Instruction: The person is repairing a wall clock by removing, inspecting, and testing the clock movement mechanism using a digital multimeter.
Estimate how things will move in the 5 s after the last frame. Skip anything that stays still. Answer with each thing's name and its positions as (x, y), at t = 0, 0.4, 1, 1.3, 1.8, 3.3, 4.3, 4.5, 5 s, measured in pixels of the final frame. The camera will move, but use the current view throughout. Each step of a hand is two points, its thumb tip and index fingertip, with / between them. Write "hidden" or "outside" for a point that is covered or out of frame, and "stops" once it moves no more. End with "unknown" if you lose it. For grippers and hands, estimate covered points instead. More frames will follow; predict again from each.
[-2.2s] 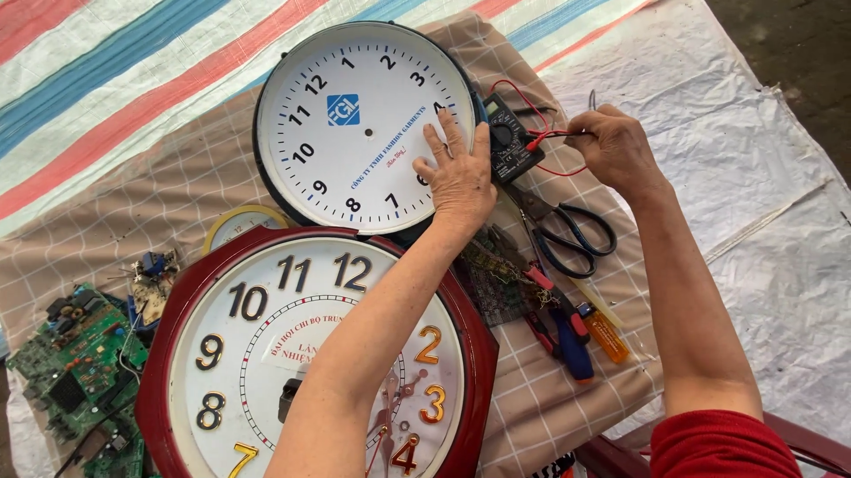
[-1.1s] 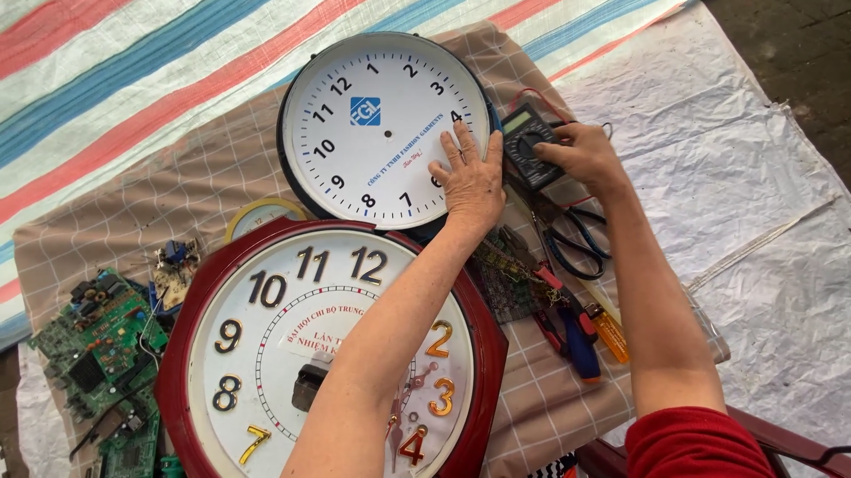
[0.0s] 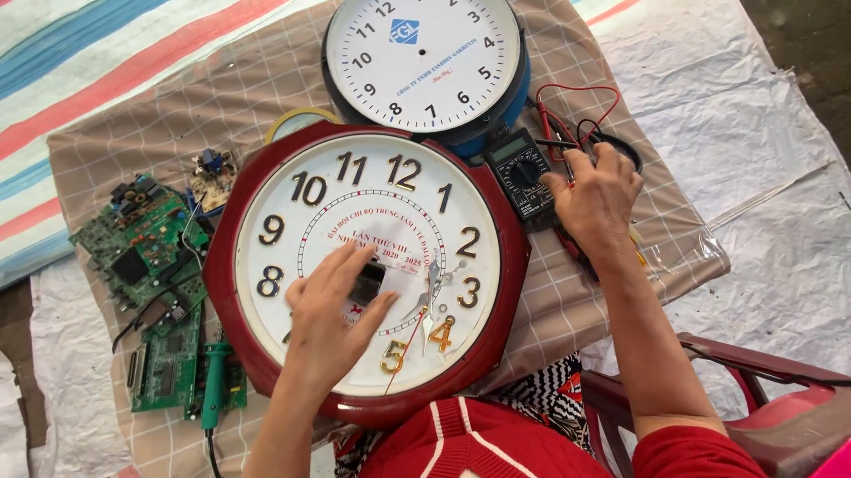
red test probe with lead: (544, 122) (544, 122) (544, 122) (544, 122) (544, 122) (544, 122) (539, 253) (447, 355) (476, 414)
left hand: (391, 297)/(371, 250) (328, 371)/(302, 328) (356, 376)/(335, 330) (357, 376)/(336, 330) (362, 364)/(346, 320) (379, 369)/(364, 320) (436, 404)/(427, 336) (433, 382)/(456, 344) (447, 375)/(458, 353)
right hand: (545, 176)/(565, 153) (518, 165)/(536, 166) (528, 169)/(533, 168) (523, 160)/(536, 167) (572, 181)/(579, 186) (595, 120)/(595, 137) (649, 190)/(622, 176) (529, 298)/(507, 309) (506, 363)/(496, 386)

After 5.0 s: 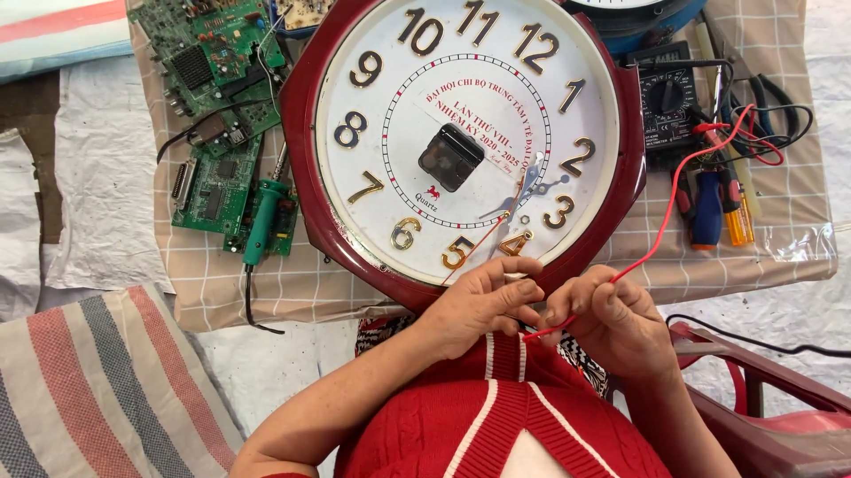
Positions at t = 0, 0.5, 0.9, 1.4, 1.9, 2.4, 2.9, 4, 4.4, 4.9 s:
black clock movement: (451, 157) (451, 157) (451, 157) (463, 165) (488, 207) (488, 214) (483, 202) (479, 196) stops
red test probe with lead: (556, 327) (537, 278) (548, 222) (562, 212) (592, 230) (586, 249) (579, 257) (551, 223) (547, 219) (576, 221)
left hand: (530, 281)/(538, 265) (525, 292)/(535, 267) (495, 218)/(436, 132) (469, 199)/(435, 127) (501, 244)/(457, 171) (506, 244)/(466, 185) (508, 243)/(456, 176) (503, 237)/(446, 175) (500, 233)/(446, 172) (498, 224)/(445, 162)
right hand: (609, 285)/(583, 307) (584, 283)/(576, 265) (566, 233)/(559, 216) (600, 211)/(584, 204) (649, 248)/(636, 232) (615, 270)/(613, 249) (591, 277)/(597, 257) (590, 223)/(570, 216) (583, 219)/(562, 214) (621, 227)/(606, 213)

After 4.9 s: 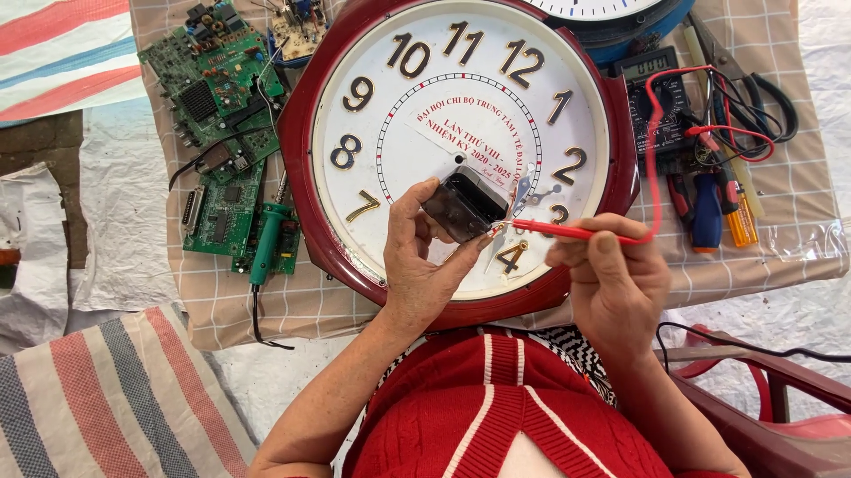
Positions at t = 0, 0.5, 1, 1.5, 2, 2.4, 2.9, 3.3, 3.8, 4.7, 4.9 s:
black clock movement: (465, 204) (480, 219) (486, 223) (483, 221) (469, 212) (473, 218) (476, 218) (475, 218) (461, 211) (457, 193) (458, 193)
red test probe with lead: (560, 231) (557, 232) (556, 231) (549, 218) (565, 225) (548, 249) (537, 250) (539, 236) (539, 248) (529, 256) (525, 263)
left hand: (485, 237)/(429, 179) (497, 248)/(454, 197) (503, 251)/(466, 202) (499, 262)/(456, 193) (474, 235)/(448, 199) (474, 234)/(454, 215) (474, 233)/(461, 218) (479, 237)/(454, 203) (441, 207)/(440, 187) (437, 196)/(454, 189) (436, 196)/(457, 190)
right hand: (606, 235)/(592, 221) (590, 241)/(593, 228) (594, 240)/(593, 228) (590, 221)/(575, 209) (608, 237)/(602, 223) (574, 265)/(579, 251) (554, 263)/(561, 251) (567, 248)/(568, 235) (567, 258)/(568, 245) (549, 278)/(559, 260) (540, 284)/(551, 265)

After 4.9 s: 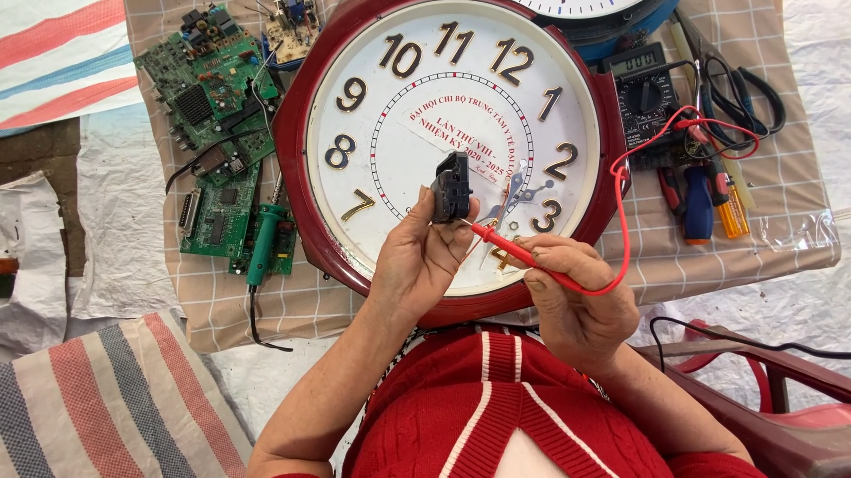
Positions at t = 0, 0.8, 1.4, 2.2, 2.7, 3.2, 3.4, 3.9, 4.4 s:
black clock movement: (451, 187) (444, 192) (434, 196) (440, 196) (425, 206) stops
red test probe with lead: (517, 252) (475, 256) (474, 254) (465, 254) (461, 262) (466, 258) (467, 256) (479, 252) (472, 252)
left hand: (429, 191)/(451, 184) (426, 201)/(453, 177) (423, 201)/(439, 165) (400, 180)/(444, 176) (405, 193)/(437, 185) (405, 202)/(437, 184) stops
right hand: (533, 273)/(543, 254) (479, 293)/(474, 284) (483, 290)/(472, 282) (474, 289)/(450, 285) (474, 296)/(446, 292) (472, 291)/(461, 280) (475, 289)/(467, 276) (489, 285)/(490, 269) (480, 282)/(478, 269)

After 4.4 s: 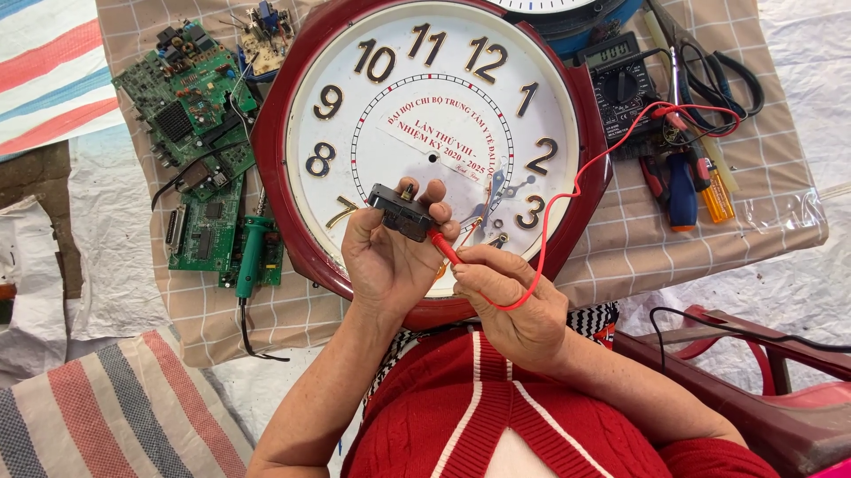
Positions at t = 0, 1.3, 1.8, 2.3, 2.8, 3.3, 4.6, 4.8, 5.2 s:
black clock movement: (402, 212) (399, 207) (400, 206) (408, 200) (413, 190) (409, 189) (426, 186) (429, 187) (435, 190)
red test probe with lead: (449, 252) (447, 246) (446, 243) (449, 242) (449, 239) (437, 233) (502, 215) stops
left hand: (380, 211)/(409, 183) (379, 206)/(405, 178) (378, 204)/(405, 174) (384, 197)/(397, 161) (415, 205)/(404, 163) (413, 206)/(401, 157) (442, 213)/(412, 142) (450, 218)/(417, 142) (466, 227)/(421, 146)
right hand: (460, 281)/(456, 269) (456, 276)/(452, 260) (457, 273)/(455, 258) (460, 272)/(456, 259) (461, 274)/(456, 260) (451, 268)/(446, 254) (538, 240)/(529, 221) (535, 238)/(526, 220) (528, 233)/(521, 218)

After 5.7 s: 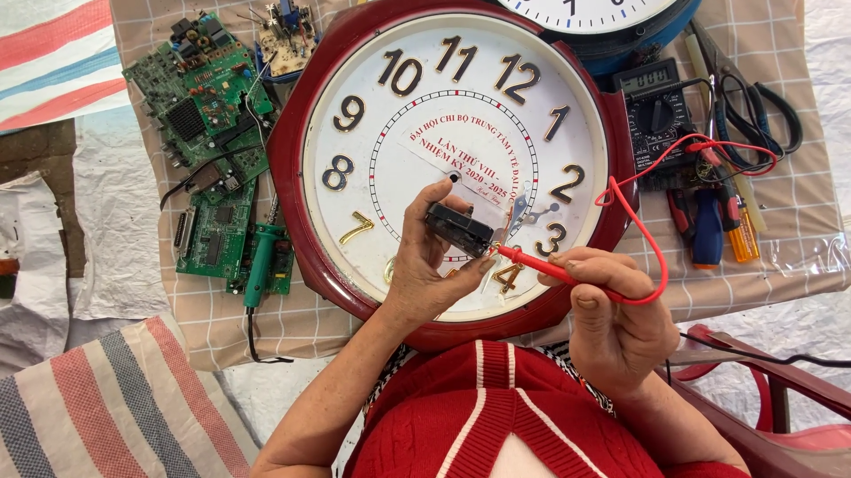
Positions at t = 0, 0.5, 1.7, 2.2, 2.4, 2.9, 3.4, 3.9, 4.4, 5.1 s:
black clock movement: (459, 230) (462, 231) (475, 234) (452, 232) (446, 230) (447, 229) (447, 230) (449, 237) (443, 239) (443, 226)
red test probe with lead: (544, 267) (529, 264) (527, 246) (816, 157) outside hidden hidden hidden hidden hidden
left hand: (488, 265)/(448, 189) (496, 263)/(452, 188) (494, 257)/(470, 189) (475, 258)/(442, 189) (470, 257)/(436, 189) (470, 258)/(432, 186) (470, 260)/(434, 187) (473, 267)/(435, 193) (465, 267)/(433, 196) (453, 255)/(436, 182)
right hand: (586, 289)/(581, 272) (557, 285)/(553, 268) (566, 257)/(555, 247) outside/(839, 159) outside (658, 104)/(668, 102) (640, 111)/(648, 108) (644, 111)/(646, 109) (667, 95)/(661, 78) (697, 122)/(719, 112)

